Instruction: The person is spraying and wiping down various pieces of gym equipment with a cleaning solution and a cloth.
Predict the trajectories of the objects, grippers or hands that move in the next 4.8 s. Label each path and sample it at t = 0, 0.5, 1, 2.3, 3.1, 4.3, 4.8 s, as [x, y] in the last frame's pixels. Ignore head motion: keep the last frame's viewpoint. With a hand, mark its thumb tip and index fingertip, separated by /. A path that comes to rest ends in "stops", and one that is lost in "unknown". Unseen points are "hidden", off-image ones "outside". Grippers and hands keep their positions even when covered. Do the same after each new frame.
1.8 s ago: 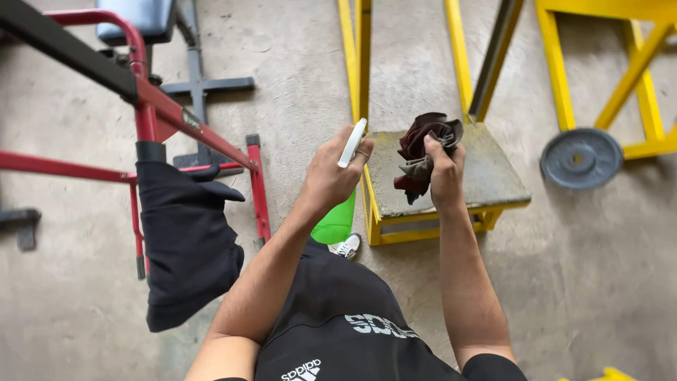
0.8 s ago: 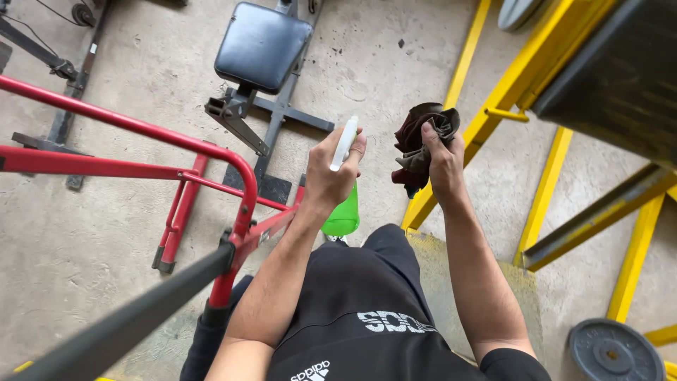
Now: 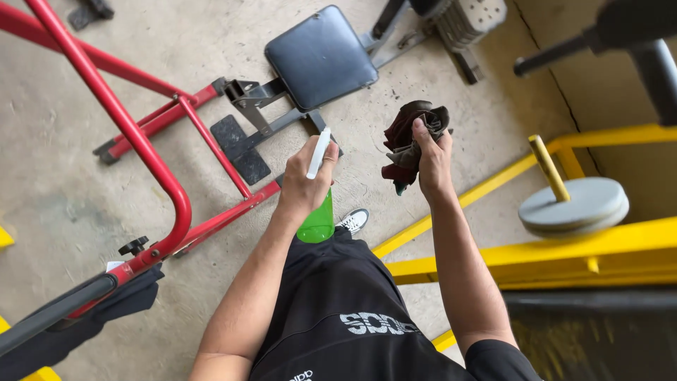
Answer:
green spray bottle with white nozzle: [316, 193] [290, 125] [291, 93] [268, 93] [266, 93] [304, 63] [321, 64]
maroon and grey cleaning cloth: [411, 141] [351, 59] [337, 54] [285, 56] [297, 81] [319, 9] [349, 29]
left hand: [334, 141]/[334, 153] [294, 88]/[298, 89] [292, 67]/[294, 62] [264, 87]/[260, 74] [265, 86]/[260, 72] [300, 37]/[303, 42] [322, 38]/[324, 41]
right hand: [420, 120]/[409, 122] [347, 33]/[345, 41] [332, 33]/[333, 43] [277, 82]/[270, 71] [286, 108]/[278, 90] [309, 11]/[313, 8] [344, 38]/[348, 14]

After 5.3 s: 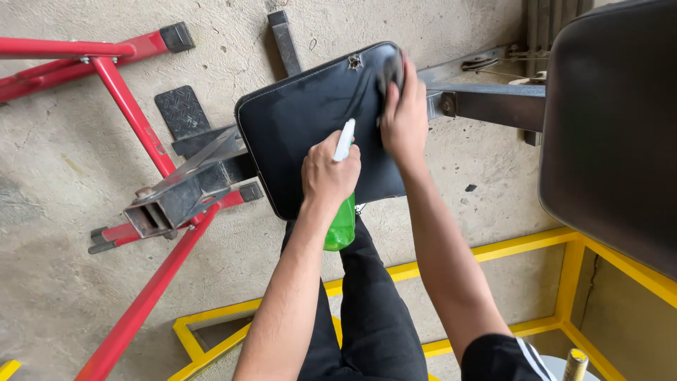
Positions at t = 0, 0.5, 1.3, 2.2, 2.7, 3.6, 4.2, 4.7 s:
green spray bottle with white nozzle: [341, 193] [347, 218] [321, 236] [260, 246] [235, 253] [279, 245] [251, 259] [195, 269]
maroon and grey cleaning cloth: [394, 80] [385, 86] [379, 97] [341, 147] [296, 177] [386, 188] [372, 204] [200, 176]
left hand: [350, 143]/[351, 143] [363, 177]/[359, 172] [337, 206]/[338, 193] [270, 216]/[270, 202] [231, 218]/[235, 208] [278, 215]/[275, 202] [245, 232]/[241, 219] [191, 247]/[184, 233]
right hand: [392, 86]/[408, 57] [386, 90]/[405, 52] [353, 114]/[353, 79] [324, 159]/[319, 131] [283, 202]/[273, 172] [392, 179]/[422, 182] [374, 196]/[370, 191] [218, 195]/[194, 159]

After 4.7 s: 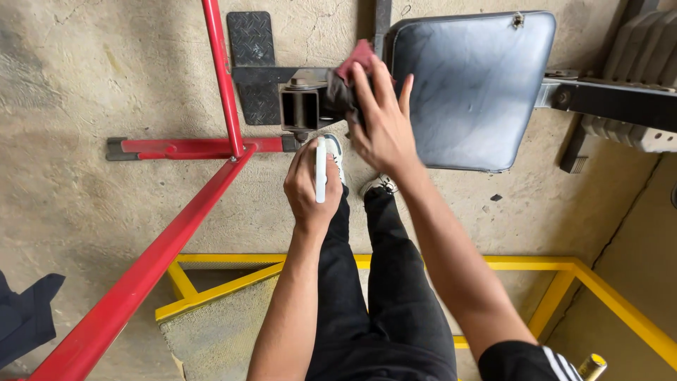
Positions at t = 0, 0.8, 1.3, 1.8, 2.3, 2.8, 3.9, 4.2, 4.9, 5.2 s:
green spray bottle with white nozzle: [320, 178] [315, 176] [315, 176] [308, 175] [285, 185] [284, 183] [265, 203] [258, 203] [276, 217] [268, 262]
maroon and grey cleaning cloth: [358, 83] [364, 95] [369, 93] [360, 68] [339, 112] [298, 76] [322, 97] [305, 91] [368, 111] [322, 189]
left hand: [324, 154]/[320, 138] [317, 156]/[312, 140] [316, 154]/[313, 141] [311, 155]/[306, 139] [281, 158]/[276, 143] [280, 156]/[274, 141] [254, 177]/[245, 167] [251, 181]/[246, 179] [270, 195]/[261, 181] [261, 239]/[251, 224]
right hand: [361, 110]/[367, 61] [364, 95]/[360, 71] [362, 85]/[350, 70] [356, 82]/[355, 43] [336, 132]/[333, 103] [319, 73]/[304, 49] [324, 115]/[291, 86] [311, 88]/[286, 77] [371, 131]/[360, 118] [334, 192]/[301, 188]

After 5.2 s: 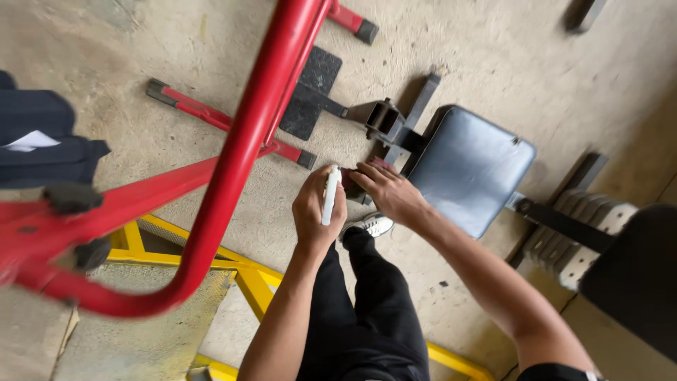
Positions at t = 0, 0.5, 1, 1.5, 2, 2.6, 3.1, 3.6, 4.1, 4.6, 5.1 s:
green spray bottle with white nozzle: [329, 199] [320, 315] outside outside outside [163, 306] [245, 250] [310, 110] [330, 18] [314, 65] [222, 275]
maroon and grey cleaning cloth: [366, 180] [400, 234] [310, 273] [185, 255] [204, 205] outside outside outside outside outside [308, 3]
left hand: [335, 179]/[333, 166] [327, 290]/[323, 266] outside outside outside/[48, 374] [209, 136]/[240, 114] outside/[321, 36] outside outside outside [366, 90]/[358, 78]
right hand: [372, 188]/[353, 172] [404, 226]/[397, 202] [313, 313]/[312, 216] [156, 297]/[167, 249] [212, 226]/[218, 157] outside outside outside outside outside outside

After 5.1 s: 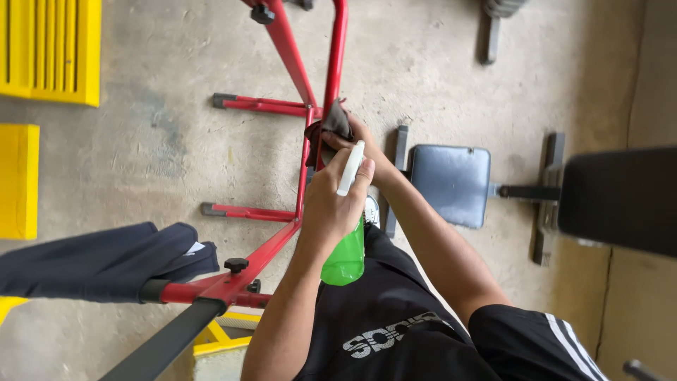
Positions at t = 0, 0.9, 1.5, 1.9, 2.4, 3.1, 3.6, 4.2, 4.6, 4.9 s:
green spray bottle with white nozzle: [346, 222] [506, 273] [594, 235] [586, 228] [561, 191] [574, 183] [580, 192] [582, 190] [594, 183] [612, 173]
maroon and grey cleaning cloth: [329, 132] [550, 226] [606, 265] [637, 239] [632, 207] [564, 156] [608, 148] [673, 143] [620, 145] outside
left hand: [368, 158]/[364, 155] [568, 245]/[543, 248] [640, 219]/[625, 222] [626, 216]/[618, 217] [610, 186]/[603, 185] [616, 179]/[612, 175] [625, 184]/[612, 185] [631, 185]/[613, 186] [645, 173]/[628, 175] [668, 161]/[654, 159]
right hand: [325, 132]/[326, 118] [550, 234]/[565, 212] [614, 266]/[620, 257] [627, 254]/[656, 242] [610, 215]/[622, 189] [551, 170]/[556, 151] [587, 163]/[597, 142] [621, 159]/[656, 130] [599, 170]/[604, 152] [667, 130]/outside

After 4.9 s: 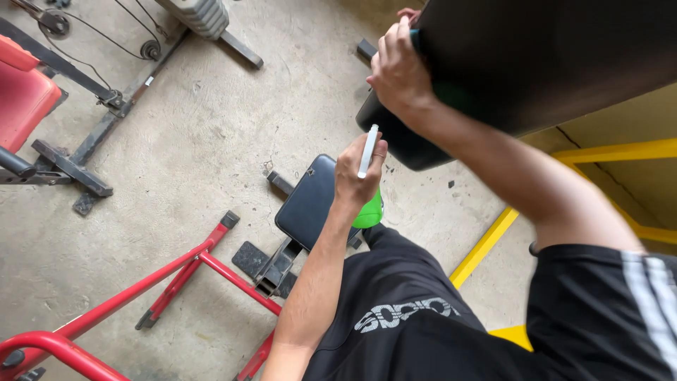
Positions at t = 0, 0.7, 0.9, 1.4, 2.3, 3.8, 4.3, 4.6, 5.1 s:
green spray bottle with white nozzle: [367, 182] [370, 159] [368, 157] [379, 109] outside [491, 150] [509, 172] [534, 169] [497, 179]
maroon and grey cleaning cloth: [406, 32] [403, 31] [398, 42] outside outside [648, 53] [593, 96] outside [541, 106]
left hand: [382, 141]/[379, 136] [391, 109]/[388, 98] [388, 102]/[389, 92] [409, 39]/[406, 24] outside [585, 103]/[573, 75] [593, 118]/[577, 92] [624, 107]/[593, 93] [557, 123]/[530, 103]
right hand: [373, 75]/[394, 48] [388, 68]/[390, 32] [400, 72]/[397, 49] [432, 19]/outside outside [596, 59]/outside [539, 92]/[635, 72] [607, 40]/outside [504, 114]/[545, 89]

